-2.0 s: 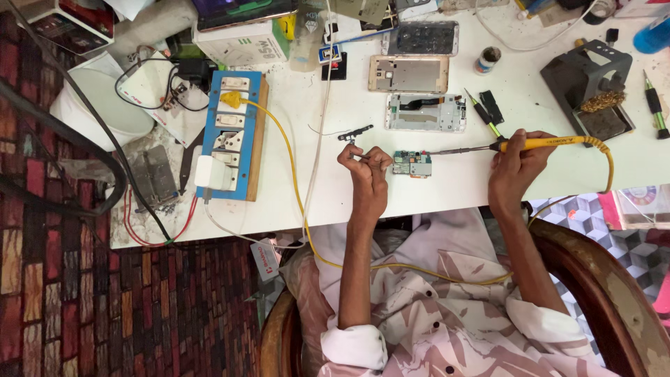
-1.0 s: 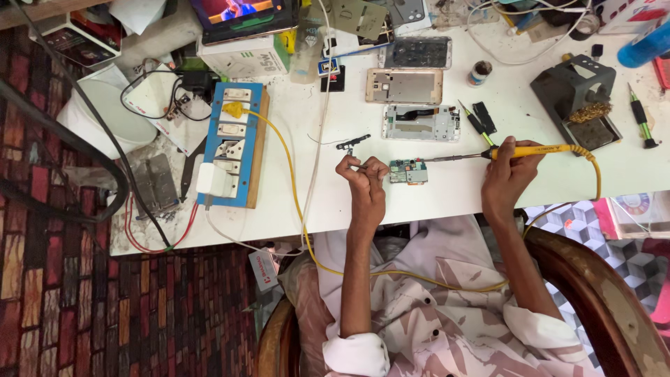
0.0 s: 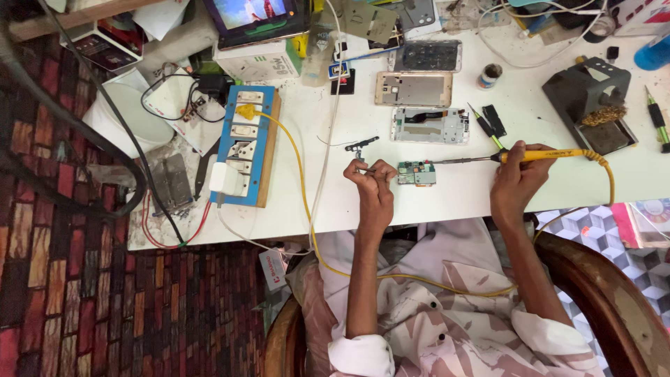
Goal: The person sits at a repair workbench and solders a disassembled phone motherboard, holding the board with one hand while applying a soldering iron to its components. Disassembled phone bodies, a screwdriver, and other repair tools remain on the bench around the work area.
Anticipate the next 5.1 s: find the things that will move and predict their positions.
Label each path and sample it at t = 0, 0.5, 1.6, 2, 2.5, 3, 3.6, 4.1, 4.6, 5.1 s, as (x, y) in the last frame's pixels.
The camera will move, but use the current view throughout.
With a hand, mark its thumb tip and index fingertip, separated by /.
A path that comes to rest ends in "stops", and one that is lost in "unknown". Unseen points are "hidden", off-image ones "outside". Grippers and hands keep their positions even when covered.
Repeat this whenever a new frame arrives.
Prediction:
yellow soldering iron: (527, 155) (536, 159) (518, 167) (520, 164) (520, 161) stops
right hand: (519, 141)/(522, 148) (531, 147)/(533, 151) (508, 156)/(519, 160) (511, 153)/(519, 157) (513, 149)/(521, 155) (509, 150)/(514, 155) stops

